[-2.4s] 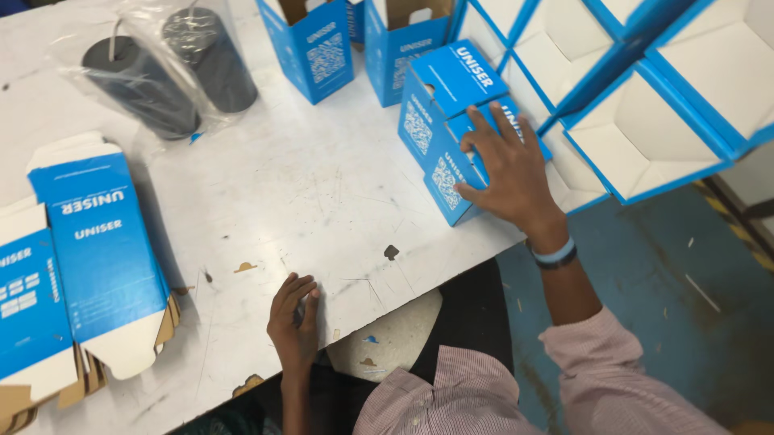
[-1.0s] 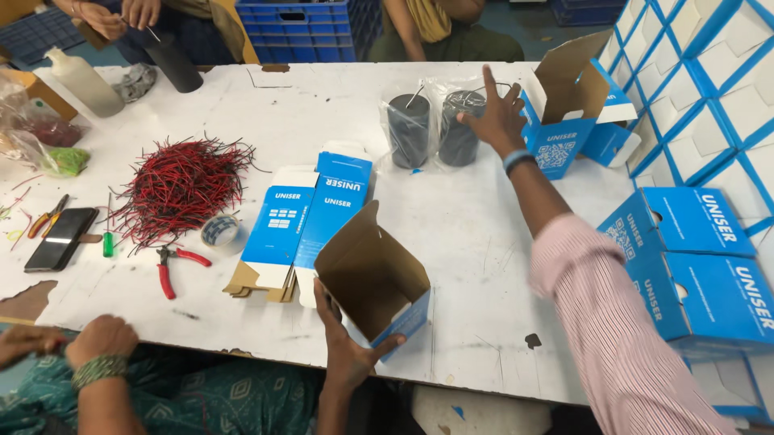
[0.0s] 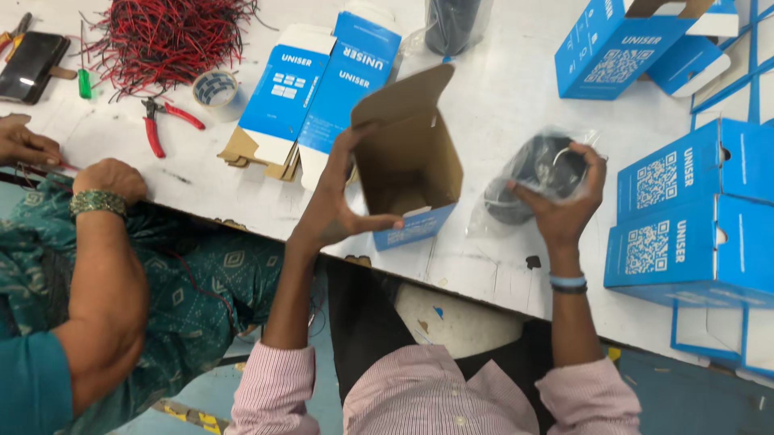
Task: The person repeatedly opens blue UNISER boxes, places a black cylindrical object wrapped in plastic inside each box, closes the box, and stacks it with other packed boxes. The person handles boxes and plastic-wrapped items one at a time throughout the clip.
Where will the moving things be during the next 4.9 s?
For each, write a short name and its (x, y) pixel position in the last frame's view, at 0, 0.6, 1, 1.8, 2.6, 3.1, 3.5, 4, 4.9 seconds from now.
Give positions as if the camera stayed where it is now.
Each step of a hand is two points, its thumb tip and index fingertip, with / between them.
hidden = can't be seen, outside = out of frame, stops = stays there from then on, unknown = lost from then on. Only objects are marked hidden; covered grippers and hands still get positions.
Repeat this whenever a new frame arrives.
blue UNISER box: (408, 175) (433, 182) (455, 215) (474, 201) (473, 194) (470, 200) (463, 197) (468, 197) (478, 184)
black cylinder in plastic bag: (538, 179) (612, 193) (478, 182) (492, 191) (484, 192) (477, 194) hidden hidden hidden
left hand: (404, 227)/(380, 125) (443, 237)/(407, 109) (450, 247)/(425, 121) (455, 174)/(467, 155) (478, 164)/(472, 168) (483, 157)/(480, 154) (480, 176)/(459, 98) (475, 177)/(455, 137) (472, 204)/(482, 179)
right hand: (509, 178)/(571, 145) (630, 267)/(648, 201) (451, 229)/(487, 160) (523, 174)/(500, 138) (500, 172)/(502, 171) (514, 168)/(498, 138) (489, 214)/(485, 176) (488, 191)/(491, 188) (527, 185)/(512, 176)

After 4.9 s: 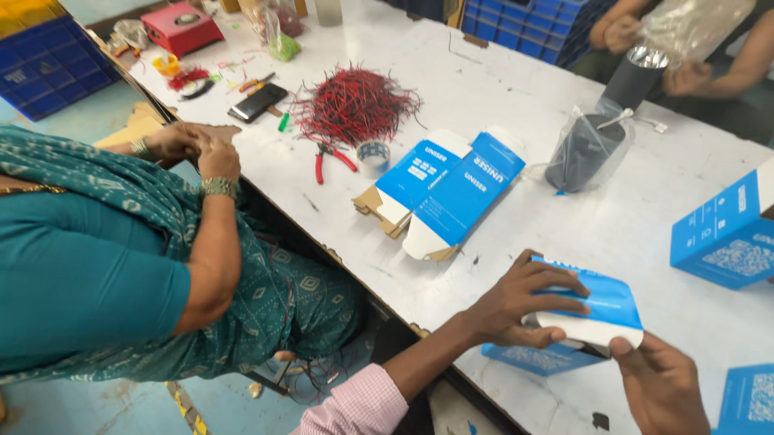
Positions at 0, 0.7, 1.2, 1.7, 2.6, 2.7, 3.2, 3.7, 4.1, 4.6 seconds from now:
blue UNISER box: (566, 317) (559, 318) (566, 323) (570, 323) (537, 289) (538, 291) (536, 291) (533, 290) (534, 288) (539, 284)
left hand: (563, 334)/(580, 314) (555, 329)/(559, 314) (563, 321)/(567, 310) (559, 326)/(568, 317) (529, 311)/(538, 289) (528, 321)/(538, 286) (544, 308)/(547, 272) (515, 313)/(530, 296) (527, 309)/(528, 277) (553, 309)/(548, 262)
right hand: (624, 340)/(607, 324) (594, 331)/(603, 320) (611, 335)/(627, 328) (550, 366)/(576, 343) (550, 337)/(571, 334) (567, 323)/(606, 320) (561, 321)/(582, 288) (559, 309)/(581, 293) (571, 299)/(589, 284) (567, 300)/(589, 292)

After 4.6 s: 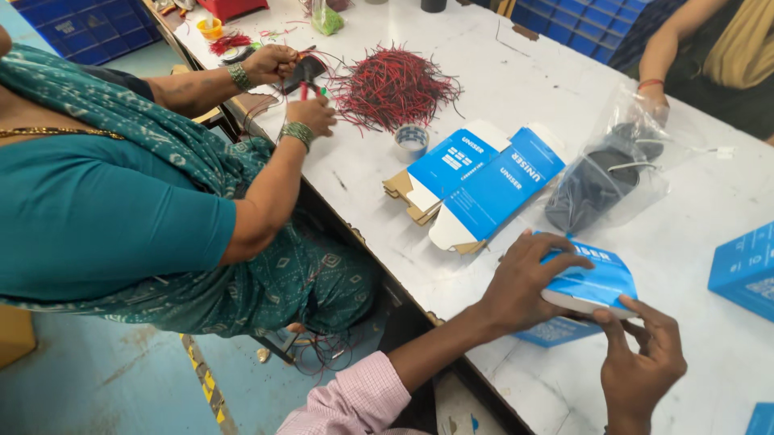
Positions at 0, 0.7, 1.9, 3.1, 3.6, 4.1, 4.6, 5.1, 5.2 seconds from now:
blue UNISER box: (571, 290) (581, 286) (633, 288) (627, 294) (635, 304) (655, 336) (671, 362) outside outside
left hand: (583, 317)/(585, 270) (557, 310)/(563, 300) (545, 300)/(555, 281) (542, 337)/(547, 303) (537, 328)/(548, 281) (548, 341)/(562, 304) (542, 353)/(564, 315) (527, 360)/(538, 336) (529, 360)/(539, 339)
right hand: (597, 310)/(621, 305) (579, 325)/(599, 316) (544, 316)/(545, 327) (554, 322)/(587, 313) (542, 332)/(567, 307) (556, 351)/(586, 334) (546, 371)/(599, 341) (682, 343)/(752, 359) (665, 326)/(737, 340)

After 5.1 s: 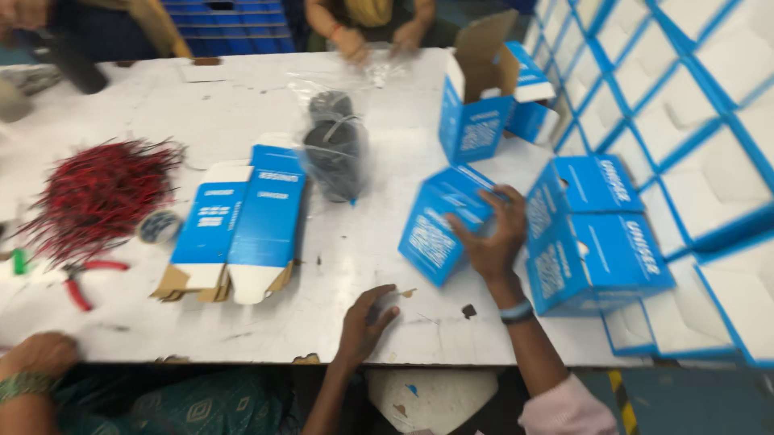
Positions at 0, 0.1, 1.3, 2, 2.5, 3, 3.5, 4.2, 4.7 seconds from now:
blue UNISER box: (450, 221) (456, 207) (538, 155) stops
blue UNISER box: (476, 106) (476, 106) (475, 113) (343, 241) (358, 256) (320, 283) (316, 291) (341, 271) (373, 274)
black cylinder in plastic bag: (334, 160) (334, 160) (334, 160) (334, 160) (334, 160) (334, 160) (363, 176) (453, 228) (500, 246)
left hand: (397, 313)/(391, 288) (397, 312)/(392, 291) (397, 307)/(397, 301) (329, 215)/(293, 187) (309, 261)/(285, 235) (350, 322)/(274, 279) (345, 332)/(262, 294) (364, 316)/(284, 274) (403, 324)/(376, 281)
right hand: (447, 221)/(479, 198) (438, 216)/(470, 192) (488, 97)/(487, 95) (371, 218)/(401, 164) (414, 226)/(412, 207) (372, 260)/(363, 240) (394, 186)/(406, 184) (449, 220)/(492, 191) (574, 277)/(605, 212)

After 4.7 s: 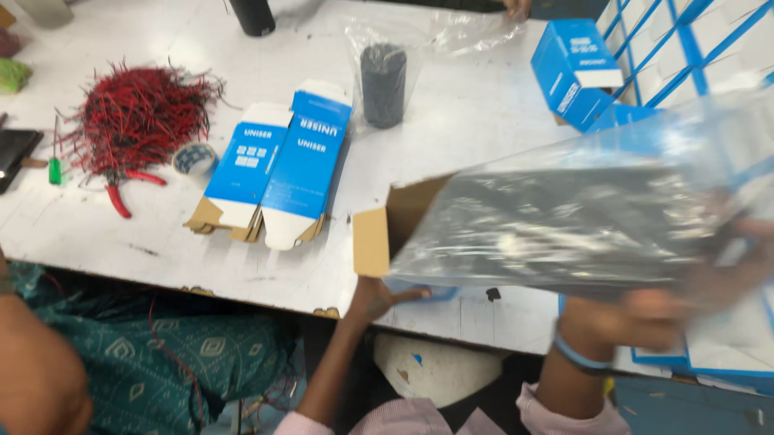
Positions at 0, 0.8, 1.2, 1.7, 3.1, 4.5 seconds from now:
blue UNISER box: (405, 242) (441, 254) (441, 254) (441, 255) (445, 255) (444, 249)
black cylinder in plastic bag: (568, 230) (436, 249) (452, 246) (442, 245) (453, 247) hidden
left hand: (427, 297)/(403, 250) (403, 290)/(363, 222) (438, 239)/(426, 219) (423, 240)/(424, 217) (442, 242)/(410, 162) (442, 283)/(440, 274)
right hand: (653, 273)/(692, 211) (412, 258)/(423, 222) (470, 209)/(474, 198) (466, 229)/(468, 228) (481, 251)/(494, 224) (468, 277)/(479, 247)

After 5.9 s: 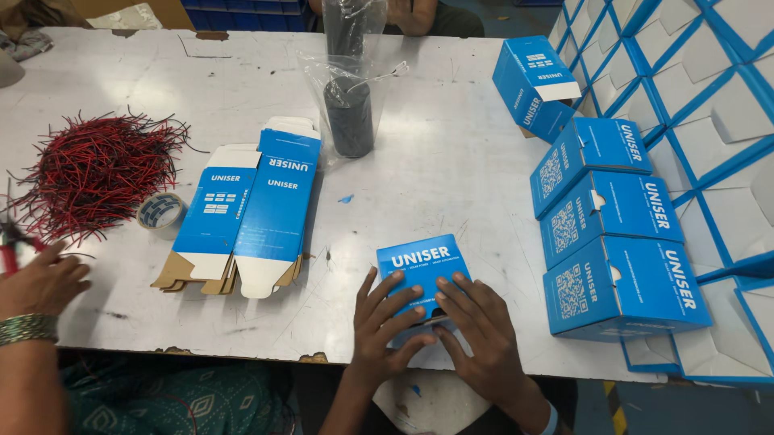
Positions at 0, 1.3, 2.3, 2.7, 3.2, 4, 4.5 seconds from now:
blue UNISER box: (423, 280) (426, 282) (426, 282) (429, 282) (424, 275) (428, 263) (432, 265)
left hand: (435, 336)/(422, 310) (417, 299)/(410, 315) (447, 346)/(422, 321) (443, 335)/(422, 325) (441, 314)/(416, 318) (438, 292)/(419, 296) (438, 303)/(418, 242)
right hand: (436, 331)/(439, 297) (440, 356)/(443, 334) (440, 316)/(449, 318) (447, 331)/(447, 315) (447, 299)/(448, 303) (442, 284)/(447, 241) (441, 293)/(455, 245)

